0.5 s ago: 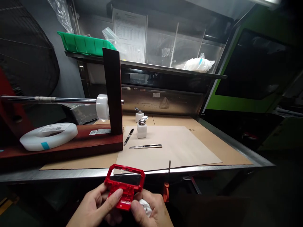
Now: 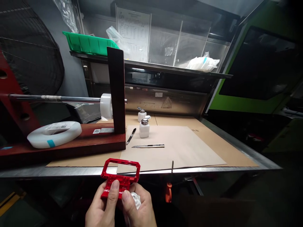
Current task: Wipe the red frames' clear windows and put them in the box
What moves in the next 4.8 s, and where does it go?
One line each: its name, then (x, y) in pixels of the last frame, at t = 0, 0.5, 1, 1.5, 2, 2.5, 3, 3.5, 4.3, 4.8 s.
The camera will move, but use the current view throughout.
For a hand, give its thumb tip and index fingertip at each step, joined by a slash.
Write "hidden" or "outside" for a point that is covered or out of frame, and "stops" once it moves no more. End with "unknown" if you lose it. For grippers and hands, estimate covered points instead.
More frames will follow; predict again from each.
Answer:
red frame with clear window: (120, 177) (101, 154) (84, 134) (90, 134) (99, 133) (100, 134) (101, 134) (102, 133) (101, 134) (100, 136)
white wiping cloth: (135, 201) (142, 165) (126, 138) (122, 148) (123, 164) (126, 167) (128, 167) (130, 161) (141, 143) (157, 149)
right hand: (123, 192)/(117, 199) (120, 143)/(122, 146) (106, 119)/(113, 123) (105, 127)/(109, 129) (104, 142)/(107, 143) (105, 146)/(109, 147) (106, 147)/(109, 149) (106, 143)/(101, 141) (115, 143)/(104, 124) (117, 141)/(112, 125)

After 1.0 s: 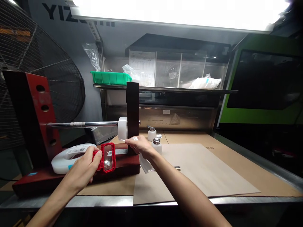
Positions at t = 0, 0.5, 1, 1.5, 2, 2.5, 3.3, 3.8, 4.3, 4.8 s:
red frame with clear window: (105, 158) (110, 157) (119, 156) (119, 156) (120, 156) (120, 155) (120, 156) (119, 159) (117, 159) (115, 160)
white wiping cloth: (143, 161) (141, 172) (144, 192) (147, 195) (149, 196) (150, 189) (159, 166) (174, 173) (187, 178) (163, 146)
metal craft knife: (174, 168) (174, 168) (174, 168) (174, 168) (174, 168) (174, 168) (174, 168) (174, 168) (162, 169) (154, 143)
left hand: (104, 150)/(100, 157) (108, 144)/(103, 156) (120, 143)/(115, 155) (125, 147)/(118, 151) (125, 149)/(116, 151) (125, 149)/(116, 151) (115, 146)/(111, 155) (115, 146)/(111, 156) (124, 147)/(114, 154) (121, 146)/(113, 154)
right hand: (124, 141)/(130, 144) (125, 150)/(128, 151) (124, 166)/(127, 168) (125, 171)/(128, 172) (125, 171)/(128, 174) (126, 167)/(121, 165) (133, 167)/(122, 146) (135, 165)/(129, 147) (167, 169)/(169, 167) (159, 148)/(156, 145)

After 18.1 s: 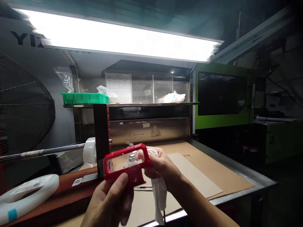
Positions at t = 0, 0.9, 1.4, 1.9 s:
red frame with clear window: (127, 165) (143, 75) (144, 71) (142, 75)
white wiping cloth: (159, 186) (162, 131) stops
left hand: (132, 171)/(132, 184) (151, 81)/(154, 97) (154, 78)/(151, 82) (151, 83)/(152, 91)
right hand: (140, 152)/(143, 163) (152, 89)/(162, 107) (151, 90)/(161, 103) (150, 86)/(158, 101)

